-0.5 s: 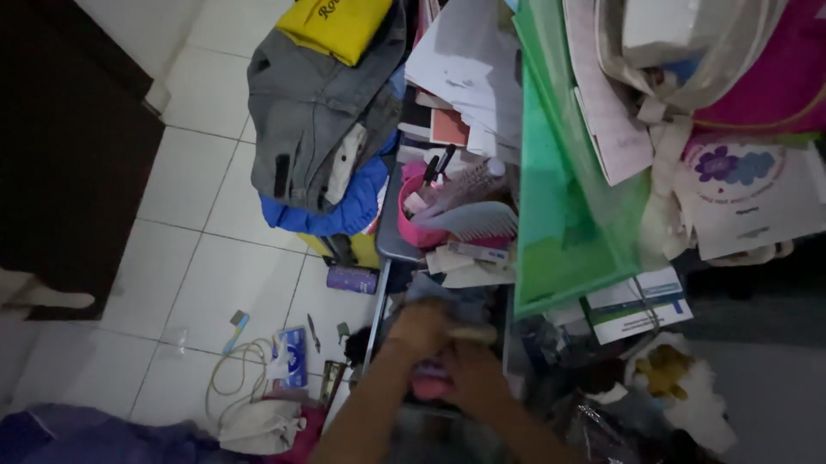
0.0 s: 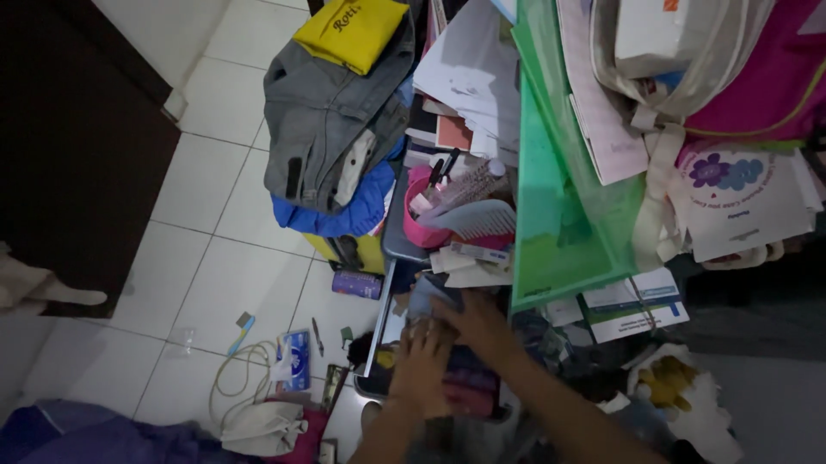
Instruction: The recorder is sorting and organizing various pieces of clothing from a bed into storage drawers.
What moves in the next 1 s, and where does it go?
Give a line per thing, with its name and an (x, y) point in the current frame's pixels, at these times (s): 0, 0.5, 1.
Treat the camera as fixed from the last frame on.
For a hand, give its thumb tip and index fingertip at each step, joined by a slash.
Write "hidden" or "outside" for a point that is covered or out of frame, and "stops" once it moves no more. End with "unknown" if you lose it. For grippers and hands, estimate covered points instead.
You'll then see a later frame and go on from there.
blue-grey folded garment: (435, 304) (436, 309) (452, 318)
left hand: (470, 403)/(452, 328) (427, 389)/(441, 337) (433, 327)/(423, 291)
right hand: (450, 329)/(434, 298) (463, 331)/(454, 309) (455, 390)/(450, 343)

